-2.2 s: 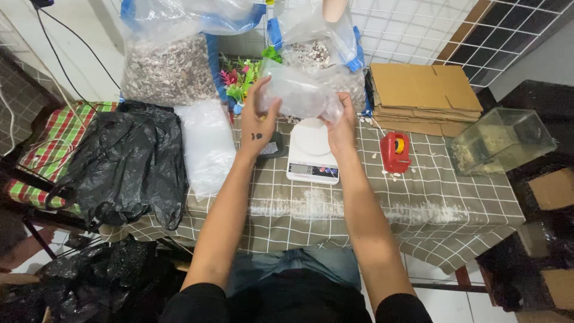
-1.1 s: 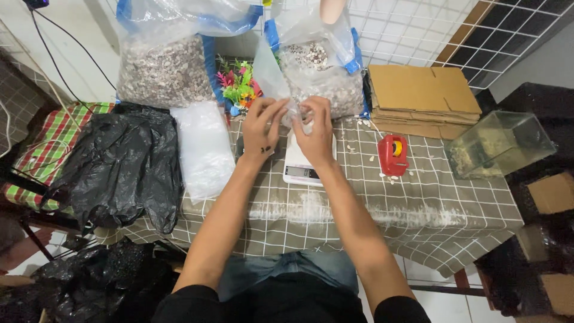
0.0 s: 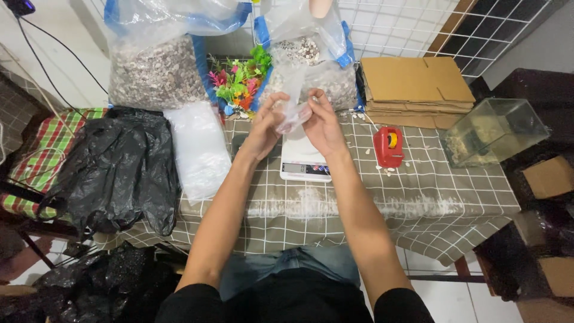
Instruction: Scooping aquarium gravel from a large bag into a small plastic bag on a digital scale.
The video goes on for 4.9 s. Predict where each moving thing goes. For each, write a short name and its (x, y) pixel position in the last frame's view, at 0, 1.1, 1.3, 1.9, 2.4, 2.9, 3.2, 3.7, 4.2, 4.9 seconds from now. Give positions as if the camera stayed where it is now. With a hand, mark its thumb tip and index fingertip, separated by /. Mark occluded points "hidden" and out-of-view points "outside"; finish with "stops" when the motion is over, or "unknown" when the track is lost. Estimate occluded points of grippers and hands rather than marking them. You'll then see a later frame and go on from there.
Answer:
small clear plastic bag: (290, 100) (277, 104) (283, 108) (279, 110) (287, 110) (290, 108) (279, 109) (286, 110) (292, 98) (263, 25)
left hand: (282, 115)/(285, 98) (266, 102)/(267, 84) (276, 114)/(281, 94) (261, 104)/(262, 104) (279, 113)/(285, 113) (284, 121)/(293, 114) (268, 110)/(278, 114) (281, 114)/(288, 107) (283, 112)/(292, 103) (253, 39)/(257, 28)
right hand: (308, 99)/(309, 94) (276, 121)/(286, 109) (294, 104)/(298, 101) (282, 113)/(292, 98) (295, 110)/(296, 99) (304, 107)/(306, 99) (289, 113)/(286, 115) (289, 114)/(291, 105) (300, 104)/(300, 102) (329, 46)/(324, 62)

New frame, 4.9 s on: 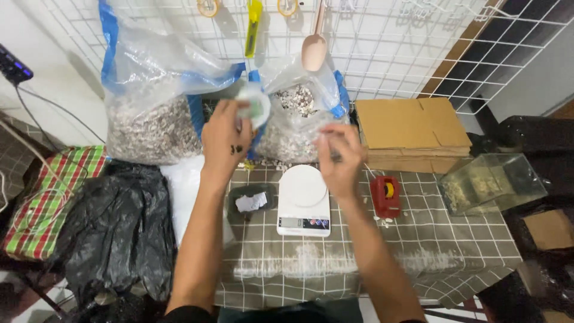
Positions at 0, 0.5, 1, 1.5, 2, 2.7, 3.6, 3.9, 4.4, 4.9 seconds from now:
small clear plastic bag: (254, 106) (277, 103) (268, 108) (269, 108) (274, 108) (288, 104) (268, 92) (269, 96) (282, 97) (286, 104)
pale pink plastic scoop: (314, 48) (314, 48) (313, 47) (319, 107) (308, 113) (321, 89) (306, 112) (304, 119) (333, 100) (310, 88)
left hand: (244, 120)/(248, 108) (271, 109)/(275, 100) (265, 111)/(265, 108) (263, 117)/(269, 105) (267, 113)/(271, 103) (291, 115)/(285, 97) (268, 100)/(257, 84) (263, 107)/(262, 86) (278, 103)/(275, 90) (289, 113)/(281, 93)
right hand: (321, 135)/(317, 148) (310, 56)/(332, 37) (310, 42)/(319, 37) (325, 95)/(335, 90) (320, 100)/(328, 99) (341, 80)/(353, 75) (319, 97)/(322, 97) (317, 102)/(319, 104) (360, 88)/(362, 91) (325, 79)/(332, 79)

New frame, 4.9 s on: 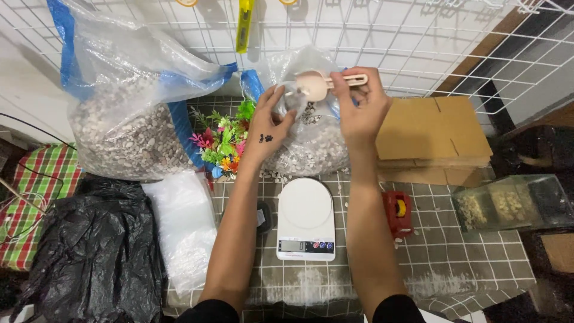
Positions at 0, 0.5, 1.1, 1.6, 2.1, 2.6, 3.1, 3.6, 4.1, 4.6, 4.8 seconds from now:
small clear plastic bag: (289, 100) (272, 93) (272, 97) (291, 106) (291, 103) (267, 95) (272, 96) (285, 102) (286, 103) (277, 98) (272, 101)
pale pink plastic scoop: (317, 85) (324, 100) (315, 112) (344, 89) (312, 89) (315, 99) (311, 117) (338, 90) (299, 92) (314, 92) (309, 108)
left hand: (293, 112)/(283, 88) (271, 105)/(258, 79) (268, 105)/(262, 85) (290, 116)/(286, 92) (286, 112)/(282, 86) (260, 105)/(253, 77) (266, 103)/(259, 78) (281, 108)/(274, 82) (285, 109)/(274, 79) (271, 104)/(261, 77) (268, 102)/(261, 78)
right hand: (335, 75)/(344, 75) (344, 81)/(348, 84) (337, 93)/(337, 93) (380, 80)/(385, 78) (329, 81)/(336, 81) (337, 84)/(339, 88) (333, 94)/(334, 97) (374, 77)/(375, 82) (312, 87)/(314, 84) (333, 83)/(336, 87) (325, 94)/(330, 94)

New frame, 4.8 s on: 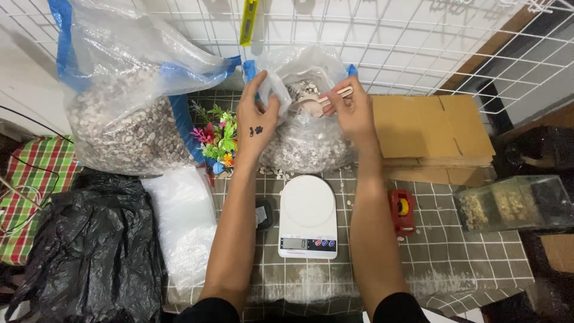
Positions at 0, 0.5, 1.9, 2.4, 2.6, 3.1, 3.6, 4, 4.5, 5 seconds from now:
small clear plastic bag: (276, 97) (282, 94) (283, 96) (280, 97) (280, 99) (283, 96) (296, 96) (282, 94) (292, 110) (286, 137)
pale pink plastic scoop: (314, 105) (320, 106) (332, 90) (316, 103) (318, 110) (331, 88) (316, 84) (330, 95) (322, 106) (326, 92)
left hand: (273, 97)/(265, 73) (279, 99)/(275, 65) (280, 93)/(271, 72) (272, 94)/(266, 73) (272, 95)/(266, 74) (276, 94)/(270, 64) (276, 99)/(283, 76) (285, 95)/(277, 74) (303, 137)/(308, 116) (295, 137)/(295, 138)
right hand: (330, 91)/(335, 90) (338, 92)/(340, 88) (351, 76)/(360, 71) (332, 88)/(337, 87) (338, 91)/(341, 94) (368, 79)/(369, 76) (339, 78)/(344, 71) (350, 79)/(357, 62) (321, 90)/(324, 95) (323, 90)/(325, 92)

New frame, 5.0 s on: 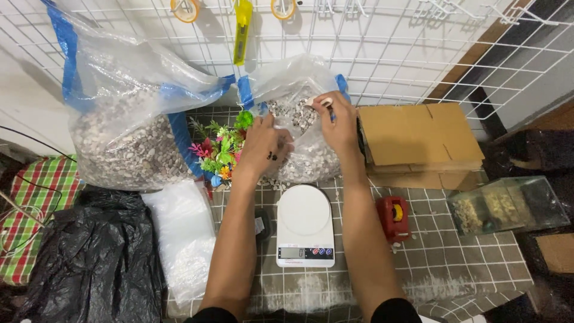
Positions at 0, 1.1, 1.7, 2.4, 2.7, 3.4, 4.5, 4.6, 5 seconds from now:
small clear plastic bag: (281, 148) (271, 113) (290, 114) (278, 111) (269, 114) (272, 138) (269, 156) (267, 160) (258, 162)
pale pink plastic scoop: (316, 104) (312, 117) (344, 98) (320, 90) (314, 117) (313, 121) (310, 126) (312, 123) (291, 126)
left hand: (289, 147)/(289, 148) (269, 115)/(264, 92) (276, 109)/(282, 93) (265, 109)/(267, 87) (259, 106)/(261, 86) (285, 126)/(286, 129) (278, 140)/(291, 130) (280, 143)/(288, 136) (271, 123)/(275, 123)
right hand: (313, 102)/(315, 103) (332, 101)/(345, 92) (381, 87)/(393, 83) (335, 82)/(346, 78) (325, 95)/(334, 90) (326, 96)/(330, 94) (325, 98)/(327, 102) (328, 91)/(329, 96) (297, 99)/(301, 100)

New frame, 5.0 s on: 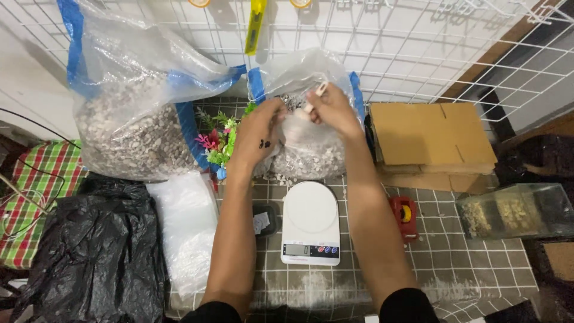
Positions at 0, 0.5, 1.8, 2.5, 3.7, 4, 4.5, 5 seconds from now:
small clear plastic bag: (267, 157) (274, 157) (272, 173) (266, 178) (268, 131) (277, 128) (287, 126) (274, 122)
pale pink plastic scoop: (300, 121) (313, 99) (312, 116) (305, 119) (318, 114) (332, 104) (319, 99) (297, 100)
left hand: (282, 118)/(286, 117) (289, 113)/(292, 113) (302, 148)/(307, 137) (293, 149)/(300, 142) (267, 107)/(273, 109) (278, 103)/(276, 103) (287, 108)/(302, 87) (263, 95)/(267, 94)
right hand: (309, 93)/(312, 94) (322, 80)/(330, 80) (305, 109)/(308, 99) (311, 96)/(324, 93) (337, 97)/(342, 89) (358, 93)/(374, 82) (355, 85)/(372, 73) (309, 102)/(311, 94)

